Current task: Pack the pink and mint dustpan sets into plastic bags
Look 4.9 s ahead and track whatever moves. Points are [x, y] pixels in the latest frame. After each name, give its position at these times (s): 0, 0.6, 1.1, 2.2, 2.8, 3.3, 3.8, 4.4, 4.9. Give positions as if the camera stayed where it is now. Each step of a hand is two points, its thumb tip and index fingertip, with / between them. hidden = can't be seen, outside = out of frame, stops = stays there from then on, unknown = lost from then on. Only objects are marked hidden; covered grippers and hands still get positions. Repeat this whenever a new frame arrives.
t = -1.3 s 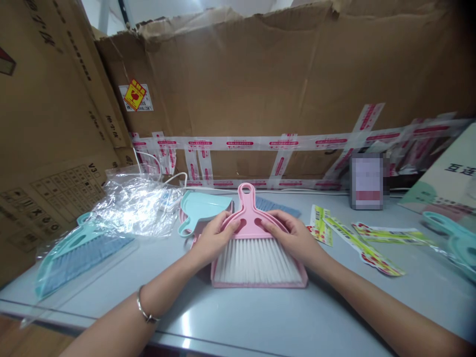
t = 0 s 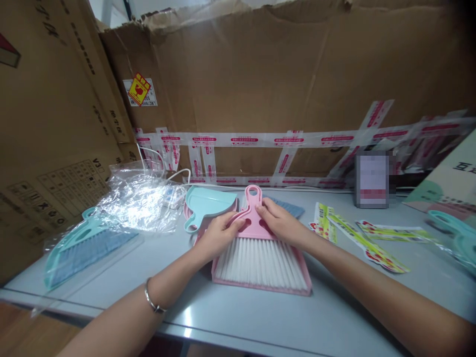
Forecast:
pink dustpan: [260, 249] [257, 244] [255, 241] [249, 228] [248, 221] [248, 205] [262, 214] [260, 228] [258, 237]
pink brush with white bristles: [257, 243] [254, 239] [253, 236] [247, 221] [245, 212] [240, 196] [255, 207] [254, 218] [250, 225]
yellow-green label card: [366, 245] [366, 245] [366, 245] [303, 224] [256, 224] [256, 205] [269, 217] [276, 229] [261, 238]
clear plastic bag: [143, 201] [143, 201] [143, 201] [143, 201] [143, 201] [143, 201] [140, 201] [177, 184] [240, 181]
left hand: [245, 219]/[248, 225] [243, 215]/[248, 218] [241, 215]/[244, 222] [235, 203]/[235, 206] [239, 204]/[230, 199] [235, 205]/[217, 190] [181, 193]/[165, 178] [186, 189]/[188, 191] [232, 208]/[235, 203]
right hand: [255, 204]/[258, 213] [263, 214]/[262, 227] [308, 199]/[304, 202] [281, 205]/[287, 210] [271, 207]/[287, 217] [278, 206]/[295, 193] [270, 214]/[268, 207] [272, 220]/[266, 207] [262, 227]/[257, 221]

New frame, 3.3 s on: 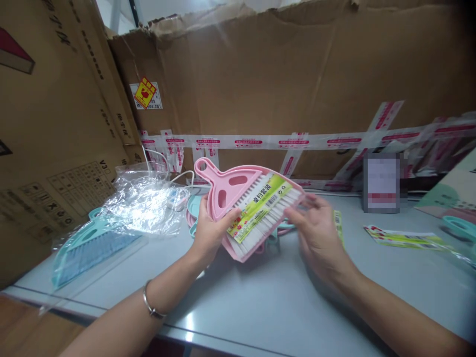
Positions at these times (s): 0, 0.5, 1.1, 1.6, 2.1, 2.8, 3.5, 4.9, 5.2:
pink dustpan: [251, 208] [266, 218] [264, 232] [262, 241] [256, 243] [262, 233] [282, 210] [264, 208] [258, 207]
pink brush with white bristles: [244, 198] [259, 210] [258, 221] [254, 229] [253, 230] [256, 221] [277, 204] [261, 202] [255, 200]
yellow-green label card: [260, 208] [272, 220] [278, 233] [263, 242] [259, 249] [268, 247] [285, 225] [264, 214] [258, 208]
clear plastic bag: [147, 204] [144, 203] [181, 186] [244, 184] [243, 195] [257, 207] [273, 198] [261, 198] [256, 200]
left hand: [239, 208]/[220, 192] [185, 195]/[169, 180] [190, 191]/[192, 193] [235, 211]/[239, 205] [246, 216]/[247, 214] [261, 234]/[258, 236] [251, 216]/[258, 217] [247, 218]/[241, 205] [237, 209]/[232, 206]
right hand: [283, 209]/[300, 196] [274, 217]/[272, 210] [276, 224]/[270, 210] [266, 231]/[260, 224] [260, 240]/[254, 227] [270, 223]/[267, 218] [294, 209]/[295, 202] [284, 203]/[279, 206] [285, 233]/[268, 203]

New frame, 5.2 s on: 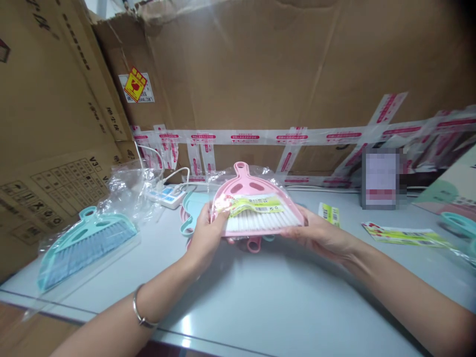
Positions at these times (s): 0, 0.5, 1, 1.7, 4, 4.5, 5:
pink dustpan: [254, 205] [251, 197] [246, 193] [262, 186] hidden hidden outside
pink brush with white bristles: [251, 198] [248, 189] [244, 187] [259, 179] hidden hidden outside
yellow-green label card: [254, 206] [253, 203] [247, 197] [262, 199] hidden hidden hidden
clear plastic bag: [251, 198] [251, 201] [249, 203] [260, 192] hidden hidden outside
mint dustpan: [196, 208] [196, 208] [196, 208] [196, 208] [196, 208] [209, 207] [206, 207]
left hand: [232, 207]/[228, 204] [242, 214]/[235, 198] [230, 208]/[227, 206] [255, 239]/[224, 183] [202, 192]/[211, 203] [204, 202]/[202, 198] [198, 219]/[189, 208]
right hand: [282, 233]/[264, 201] [275, 212]/[277, 221] [296, 216]/[291, 179] [298, 204]/[310, 220] unknown

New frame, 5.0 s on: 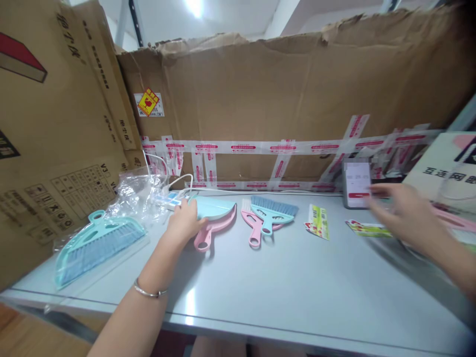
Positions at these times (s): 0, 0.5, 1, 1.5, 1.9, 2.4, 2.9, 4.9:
mint dustpan: [212, 207] [208, 202] [200, 193] [272, 236] [264, 236] [256, 232] [260, 232] [257, 229]
mint brush with blue bristles: [271, 212] [271, 212] [281, 216] [310, 204] [362, 179] [283, 245] [271, 237] [258, 230]
yellow-green label card: [318, 221] [318, 221] [318, 221] [318, 221] [318, 221] [318, 221] [318, 221] [333, 211]
left hand: [205, 217]/[197, 209] [197, 202]/[189, 196] [170, 155]/[181, 148] [283, 196]/[284, 183] [260, 207]/[263, 192] [254, 197]/[257, 197] [257, 210]/[254, 200] [246, 196]/[244, 205]
right hand: [343, 203]/[337, 194] [295, 221]/[281, 216] [293, 219]/[284, 215] [306, 206]/[300, 204] [354, 184]/[348, 182] [285, 227]/[280, 229] [272, 215]/[280, 206] [327, 198]/[328, 201]

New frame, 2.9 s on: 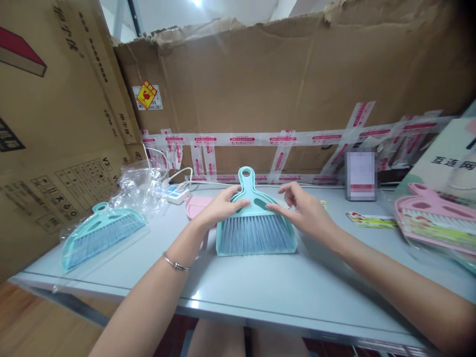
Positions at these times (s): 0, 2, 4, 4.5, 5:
mint dustpan: [255, 222] [252, 219] [266, 209] [265, 215] [264, 217]
mint brush with blue bristles: [254, 218] [249, 213] [261, 204] [259, 207] [259, 208]
yellow-green label card: [322, 205] [328, 195] [268, 217] [270, 222] [269, 224]
clear plastic bag: [141, 189] [141, 189] [140, 189] [215, 166] [242, 175]
left hand: [251, 200]/[250, 191] [241, 186]/[240, 196] [165, 196]/[161, 190] [211, 190]/[219, 172] [231, 199]/[247, 183]
right hand: [267, 205]/[276, 196] [319, 184]/[322, 189] [272, 203]/[272, 197] [272, 204]/[269, 198] [270, 205]/[267, 199]

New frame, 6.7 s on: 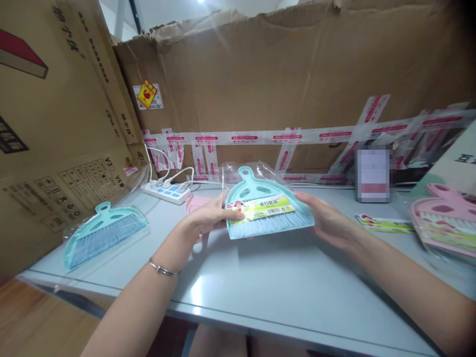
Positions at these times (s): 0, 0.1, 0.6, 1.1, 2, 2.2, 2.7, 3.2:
mint dustpan: [266, 205] [266, 206] [264, 207] [264, 201] [263, 189] [264, 192] [266, 182] [261, 173]
mint brush with blue bristles: [263, 199] [263, 200] [262, 202] [261, 196] [261, 184] [262, 187] [263, 177] [259, 167]
yellow-green label card: [265, 208] [265, 209] [262, 204] [260, 196] [258, 187] [261, 189] [263, 182] [256, 175]
clear plastic bag: [259, 193] [259, 194] [261, 202] [262, 200] [261, 192] [263, 196] [265, 187] [260, 178]
left hand: [248, 217]/[246, 192] [247, 218]/[246, 194] [245, 203]/[234, 194] [250, 218]/[246, 191] [239, 196]/[228, 192] [243, 199]/[232, 191] [247, 199]/[245, 188] [234, 188]/[235, 192]
right hand: [288, 198]/[281, 199] [283, 204]/[277, 203] [277, 209]/[278, 207] [282, 206]/[275, 199] [280, 207]/[280, 202] [281, 203]/[286, 208] [293, 194]/[293, 209] [279, 224]/[294, 175]

